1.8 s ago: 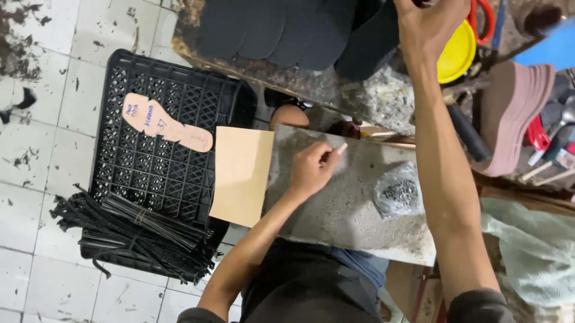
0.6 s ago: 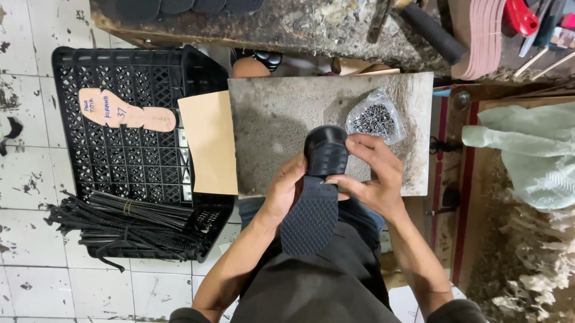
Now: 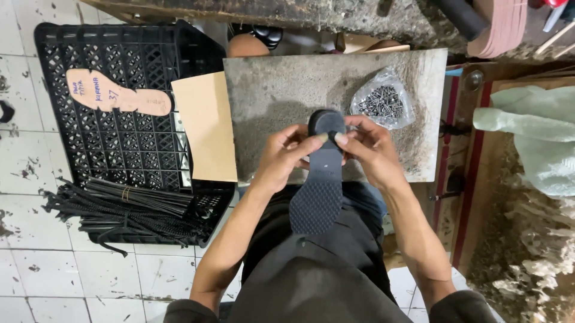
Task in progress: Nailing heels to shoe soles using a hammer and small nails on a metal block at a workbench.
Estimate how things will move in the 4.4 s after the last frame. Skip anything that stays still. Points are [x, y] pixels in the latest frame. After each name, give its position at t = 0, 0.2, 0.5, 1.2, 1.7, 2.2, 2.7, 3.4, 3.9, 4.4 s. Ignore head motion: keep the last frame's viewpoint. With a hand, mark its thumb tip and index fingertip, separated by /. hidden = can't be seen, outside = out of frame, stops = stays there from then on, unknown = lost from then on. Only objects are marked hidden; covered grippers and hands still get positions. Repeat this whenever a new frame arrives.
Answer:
black shoe sole with heel: [322, 175] [318, 176] [317, 182] [316, 186] [315, 195] [277, 115] [283, 119] [272, 119] stops
hammer with black handle: [454, 13] [454, 13] [454, 13] [454, 13] [454, 13] outside [408, 173] [385, 175] [363, 182] [376, 162]
left hand: [324, 140]/[320, 132] [324, 139]/[319, 133] [323, 143]/[317, 138] [325, 173]/[320, 160] [305, 188]/[335, 164] [313, 135]/[324, 114] [382, 105]/[381, 104] [339, 110]/[332, 108] [332, 103]/[329, 106] [338, 102]/[334, 105]
right hand: [340, 139]/[341, 123] [333, 141]/[336, 122] [333, 146]/[339, 113] [334, 175]/[359, 121] [343, 186]/[361, 119] [428, 1]/outside [409, 182]/[418, 165] [392, 188]/[398, 175] [373, 188]/[368, 171] [373, 176]/[376, 156]

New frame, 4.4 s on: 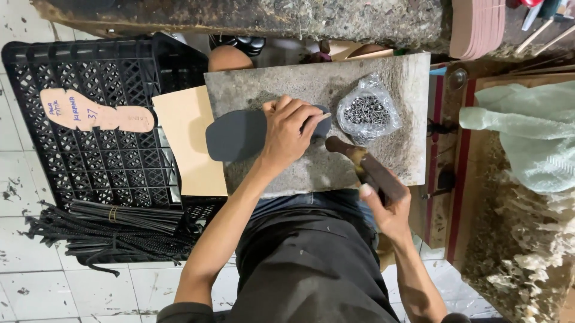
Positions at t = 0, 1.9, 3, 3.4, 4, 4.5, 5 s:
black shoe sole with heel: [256, 131] [244, 138] [245, 135] [246, 125] [246, 122] [254, 120] [254, 120]
hammer with black handle: [367, 170] [347, 151] [369, 168] [327, 183] [331, 173] [331, 173] [326, 172]
left hand: [324, 113]/[321, 116] [308, 143]/[301, 107] [307, 146]/[302, 110] [303, 133]/[305, 99] [306, 132]/[306, 115] [323, 161]/[317, 150] [313, 122]/[314, 121]
right hand: [364, 185]/[367, 165] [334, 166]/[345, 153] [354, 177]/[363, 165] [338, 195]/[349, 178] [360, 116]/[363, 114] [324, 147]/[320, 146] [326, 183]/[333, 161]

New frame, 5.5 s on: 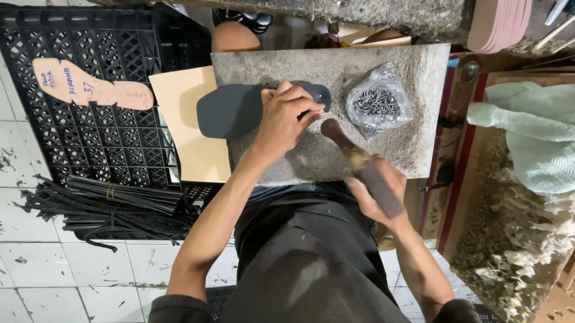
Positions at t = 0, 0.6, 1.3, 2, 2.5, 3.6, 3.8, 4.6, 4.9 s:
black shoe sole with heel: [256, 108] [248, 106] [243, 113] [238, 117] [241, 110] [268, 111] stops
hammer with black handle: [363, 167] [373, 153] [378, 162] [340, 142] [373, 161] [327, 170] stops
left hand: [324, 113]/[320, 114] [320, 111]/[306, 120] [305, 124]/[299, 85] [302, 127]/[299, 88] [302, 125]/[298, 86] [298, 123]/[302, 113] [293, 124]/[297, 129] [336, 141]/[337, 126] [333, 156]/[329, 149]
right hand: [345, 178]/[357, 162] [350, 163]/[363, 155] [351, 162]/[354, 163] [352, 162]/[348, 150] [390, 159]/[374, 152] [365, 108]/[367, 105] [367, 109]/[371, 108] [364, 119]/[374, 117] [333, 153]/[349, 144]

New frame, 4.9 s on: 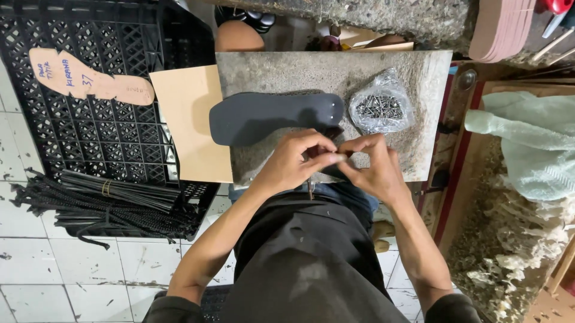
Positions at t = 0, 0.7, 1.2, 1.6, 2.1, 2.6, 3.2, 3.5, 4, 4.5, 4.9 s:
black shoe sole with heel: [275, 115] [264, 116] [255, 117] [251, 120] [250, 124] [253, 123] [253, 124] [265, 117] [276, 112] stops
hammer with black handle: [334, 170] [337, 175] [357, 142] [347, 138] [371, 163] [362, 140] [341, 137] [336, 150] [332, 171] stops
left hand: [341, 158]/[337, 151] [322, 104]/[318, 107] [315, 103]/[312, 109] [312, 105]/[311, 110] [301, 135]/[298, 102] [301, 134]/[300, 99] [300, 137]/[301, 102] [295, 132]/[300, 97] [304, 121]/[316, 106] [314, 118]/[311, 107] [346, 142]/[347, 131]
right hand: [339, 155]/[356, 147] [340, 186]/[342, 170] [344, 162]/[353, 140] [335, 157]/[347, 142] [371, 177]/[366, 153] [346, 155]/[354, 129] [336, 161]/[345, 144] [332, 171]/[349, 157] [367, 124]/[367, 118] [382, 108]/[378, 104] [373, 130]/[377, 126]

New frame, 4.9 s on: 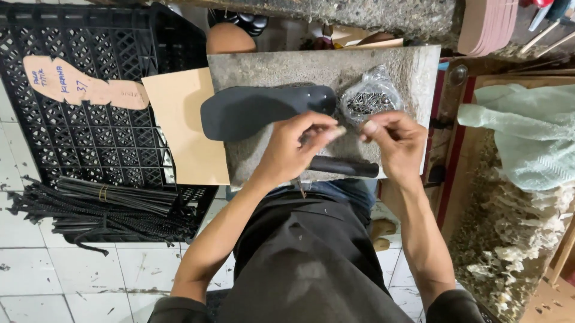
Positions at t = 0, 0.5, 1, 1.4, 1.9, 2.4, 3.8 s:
black shoe sole with heel: [267, 109] [267, 109] [254, 110] [251, 109] [251, 106] [250, 107] [248, 119]
hammer with black handle: [327, 165] [317, 165] [336, 170] [354, 146] [362, 153] [356, 142] [363, 161]
left hand: [336, 137]/[337, 126] [305, 125]/[305, 118] [312, 110]/[309, 114] [312, 114]/[310, 115] [309, 113]/[305, 118] [309, 121]/[305, 115] [295, 126]/[290, 96]
right hand: [363, 124]/[367, 120] [318, 170]/[323, 149] [338, 187]/[341, 169] [351, 166]/[351, 159] [341, 163]/[342, 154] [345, 163]/[343, 159] [346, 166]/[350, 158]

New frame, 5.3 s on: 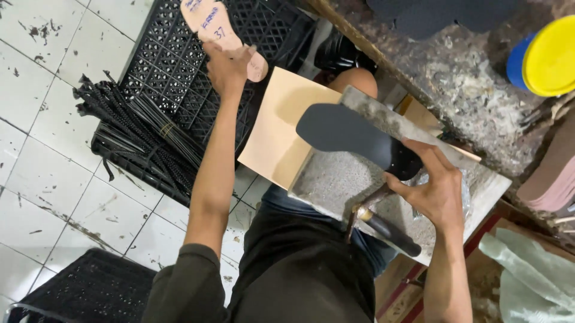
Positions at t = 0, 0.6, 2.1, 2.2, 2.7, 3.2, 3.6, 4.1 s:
black shoe sole with heel: [358, 137] outside [218, 12] stops
tan insole template marked 37: [221, 36] [203, 60] [330, 87] [359, 97] [445, 35] [408, 79] [380, 105] [366, 120]
bundle of black straps: [144, 135] [144, 135] [144, 135] [144, 135] [144, 135] [148, 139] [150, 135] [136, 145]
left hand: [250, 46]/[217, 48] [224, 70]/[227, 71] [288, 123]/[287, 134] [276, 131]/[273, 139] [234, 145]/[230, 146] [187, 146]/[161, 148] [193, 147]/[163, 147] [183, 165]/[149, 161]
right hand: [386, 172]/[403, 140] [232, 38]/[247, 2] [332, 148]/[350, 120] [353, 154]/[376, 130] [420, 87]/[451, 69] [394, 127]/[424, 109] [364, 159]/[399, 131] [355, 177]/[386, 148]

